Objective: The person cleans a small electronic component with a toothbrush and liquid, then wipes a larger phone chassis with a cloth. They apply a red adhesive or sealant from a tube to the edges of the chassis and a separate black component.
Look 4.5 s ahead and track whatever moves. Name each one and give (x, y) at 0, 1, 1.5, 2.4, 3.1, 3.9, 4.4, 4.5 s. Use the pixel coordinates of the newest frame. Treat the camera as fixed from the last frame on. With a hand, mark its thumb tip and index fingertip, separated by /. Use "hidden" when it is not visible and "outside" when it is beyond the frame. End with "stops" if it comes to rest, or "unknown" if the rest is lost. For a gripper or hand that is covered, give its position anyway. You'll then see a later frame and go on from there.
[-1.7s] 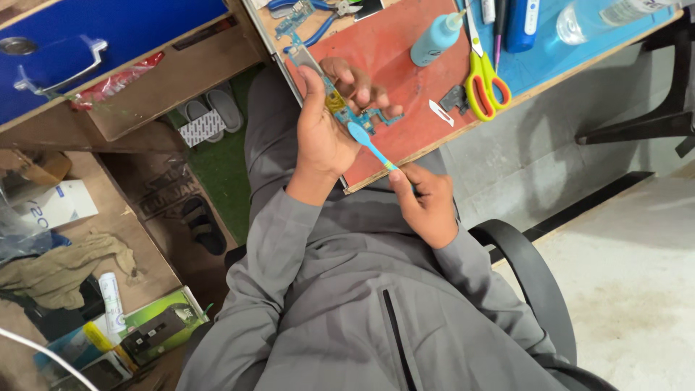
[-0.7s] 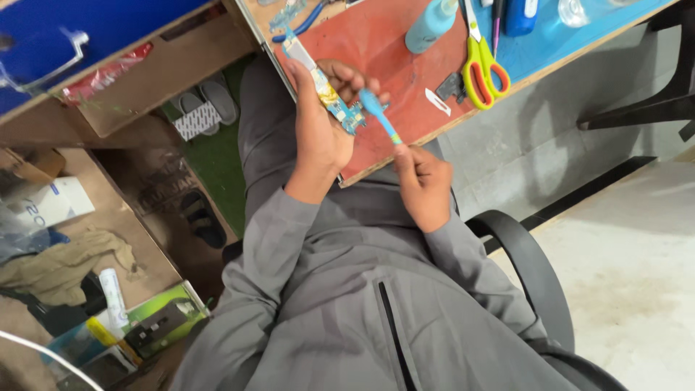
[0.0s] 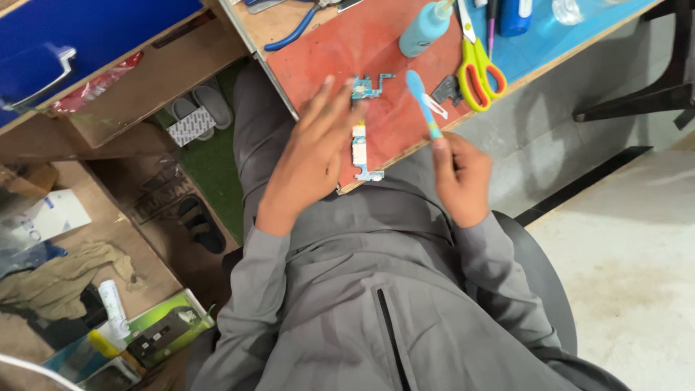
narrow blue circuit board: (359, 125) (364, 127) (360, 123) (328, 98) (337, 96) (334, 98) (332, 100) (330, 103)
blue and green toothbrush: (430, 122) (384, 125) (392, 121) (401, 122) (393, 158) (388, 166) (384, 173) (412, 148)
left hand: (342, 147)/(369, 109) (369, 143)/(360, 110) (366, 141)/(357, 108) (353, 133)/(334, 89) (344, 118)/(338, 85) (341, 121)/(336, 87) stops
right hand: (440, 143)/(432, 135) (406, 133)/(404, 125) (412, 128)/(410, 108) (412, 142)/(406, 122) (409, 165)/(405, 145) (412, 174)/(406, 159) (412, 177)/(404, 163) (413, 171)/(407, 159)

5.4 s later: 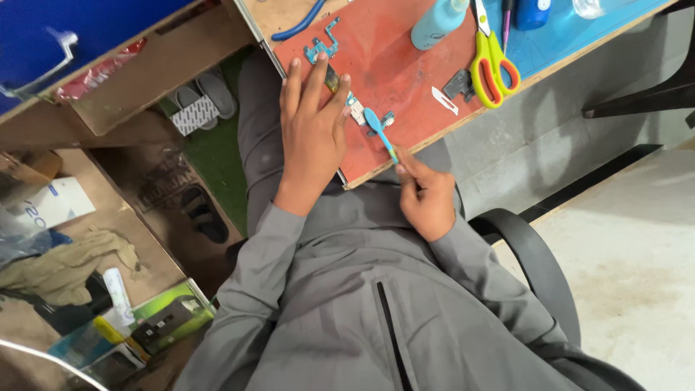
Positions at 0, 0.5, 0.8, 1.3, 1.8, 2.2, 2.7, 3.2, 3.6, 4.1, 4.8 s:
narrow blue circuit board: (344, 93) (341, 96) (341, 103) (346, 117) (354, 125) (357, 119) (359, 120) (360, 122) (365, 127) (361, 129) (351, 105)
blue and green toothbrush: (391, 151) (384, 147) (432, 129) (419, 145) (394, 146) (368, 165) (379, 162) (397, 137) (360, 182) (414, 142) (424, 138)
left hand: (343, 115)/(346, 84) (338, 111)/(346, 88) (338, 111)/(329, 103) (344, 138)/(338, 115) (336, 150)/(324, 144) (338, 149)/(316, 149) (324, 154)/(319, 152) (319, 154)/(321, 156) (322, 155)/(324, 156) (321, 158)/(321, 159) (330, 156)/(327, 158)
right hand: (409, 163)/(403, 146) (399, 163)/(391, 142) (440, 151)/(434, 126) (423, 163)/(415, 151) (401, 158)/(396, 156) (390, 163)/(387, 158) (399, 166)/(394, 166) (395, 160)/(393, 162) (387, 175)/(384, 176) (419, 158)/(416, 158) (433, 148)/(429, 149)

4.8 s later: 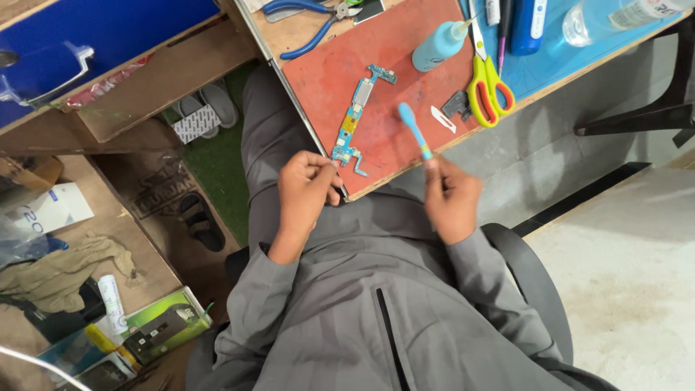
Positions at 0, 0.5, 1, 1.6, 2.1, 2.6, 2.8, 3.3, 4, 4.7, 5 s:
narrow blue circuit board: (354, 115) (353, 112) (356, 109) (359, 112) (355, 110) (347, 107) (344, 104) (347, 111) (322, 76) (323, 13) (319, 8)
blue and green toothbrush: (425, 149) (387, 182) (403, 193) (401, 185) (399, 177) (395, 184) (401, 189) (404, 105) (401, 105) (544, 77) (502, 65)
left hand: (332, 165)/(329, 167) (338, 155)/(340, 140) (340, 152)/(339, 146) (343, 154)/(340, 152) (341, 153)/(338, 153) (336, 153)/(335, 149) (333, 151)/(334, 145) (349, 136)/(329, 118) (300, 80)/(297, 72) (314, 37)/(314, 33) (331, 42)/(309, 7)
right hand: (433, 159)/(430, 160) (396, 191)/(390, 183) (407, 201)/(401, 193) (405, 194)/(400, 188) (400, 188)/(397, 183) (397, 196)/(397, 194) (404, 194)/(403, 188) (412, 134)/(405, 99) (400, 131)/(396, 97) (509, 113)/(517, 89) (497, 75)/(497, 45)

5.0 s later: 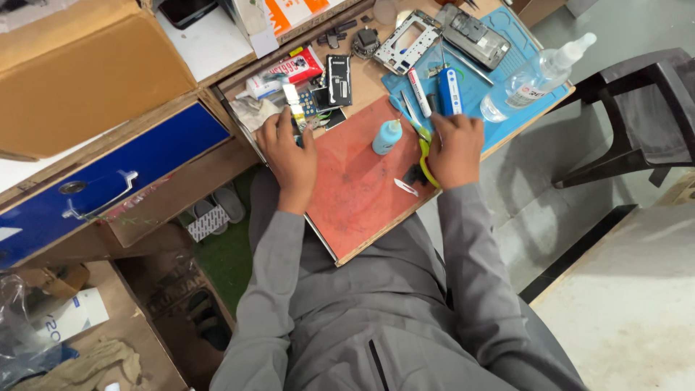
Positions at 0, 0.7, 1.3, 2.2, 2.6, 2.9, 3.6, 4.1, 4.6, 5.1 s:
blue and green toothbrush: (421, 130) (415, 118) stops
phone chassis frame: (408, 42) (419, 21) (374, 141) (371, 174) (373, 184) (366, 186) (368, 182) (368, 176) (357, 183) (354, 184)
clear spray bottle: (534, 83) (534, 83) (534, 83) (534, 83) (534, 83) (534, 83) (534, 83) (534, 83) (534, 83) (517, 85)
left hand: (308, 130)/(289, 110) (313, 144)/(306, 124) (287, 164)/(285, 148) (346, 229)/(299, 172) (349, 219)/(325, 165) (347, 232)/(325, 168) (337, 232)/(321, 174) (343, 227)/(315, 157) (334, 234)/(260, 149) (333, 222)/(313, 176)
right hand: (438, 137)/(432, 117) (413, 62)/(424, 36) (430, 180)/(416, 157) (435, 181)/(413, 175) (433, 179)/(429, 140) (422, 178)/(414, 146) (411, 175)/(412, 141) (409, 179)/(416, 139) (512, 152)/(585, 116) (536, 73)/(560, 53)

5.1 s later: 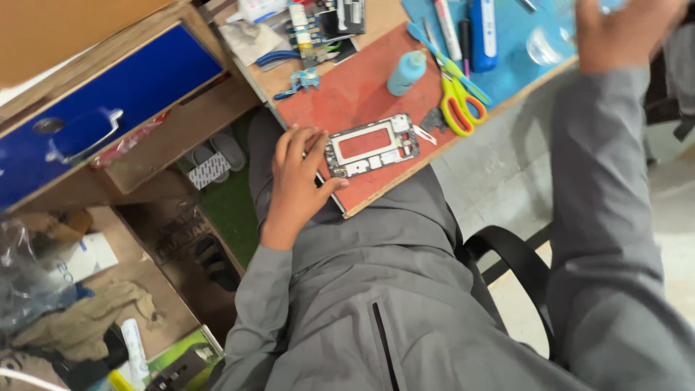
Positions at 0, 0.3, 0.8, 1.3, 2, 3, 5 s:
phone chassis frame: (371, 146) (371, 145) (372, 143) (369, 139) (369, 134) (368, 129) (367, 137)
clear spray bottle: (576, 27) (497, 162) (420, 203) (415, 216) (392, 197) (414, 197) (554, 38)
left hand: (346, 187)/(325, 136) (348, 186)/(327, 138) (348, 181)/(326, 136) (348, 177)/(325, 134) (352, 173)/(325, 132) (349, 170)/(326, 126) (346, 175)/(324, 133)
right hand: (597, 13)/outside (498, 177)/(541, 124) (403, 210)/(435, 147) (401, 211)/(425, 157) (373, 188)/(384, 132) (392, 194)/(401, 137) (572, 21)/outside

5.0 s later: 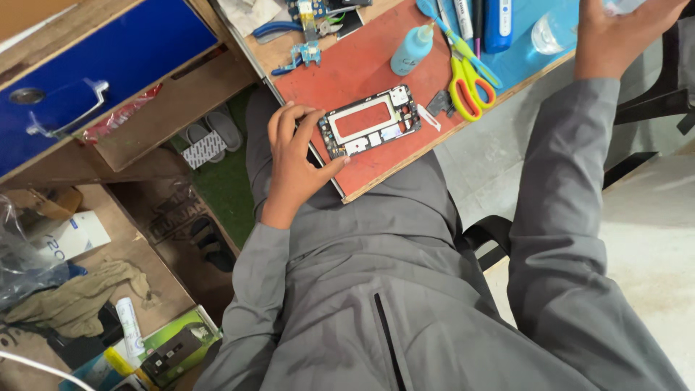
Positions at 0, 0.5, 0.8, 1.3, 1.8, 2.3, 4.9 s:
clear spray bottle: (581, 20) (441, 172) (403, 198) (434, 192) (432, 196) (430, 202) outside
right hand: (593, 2)/outside (426, 171)/(441, 100) (381, 200)/(373, 137) (415, 178)/(436, 123) (415, 183)/(440, 130) (412, 186)/(436, 135) unknown

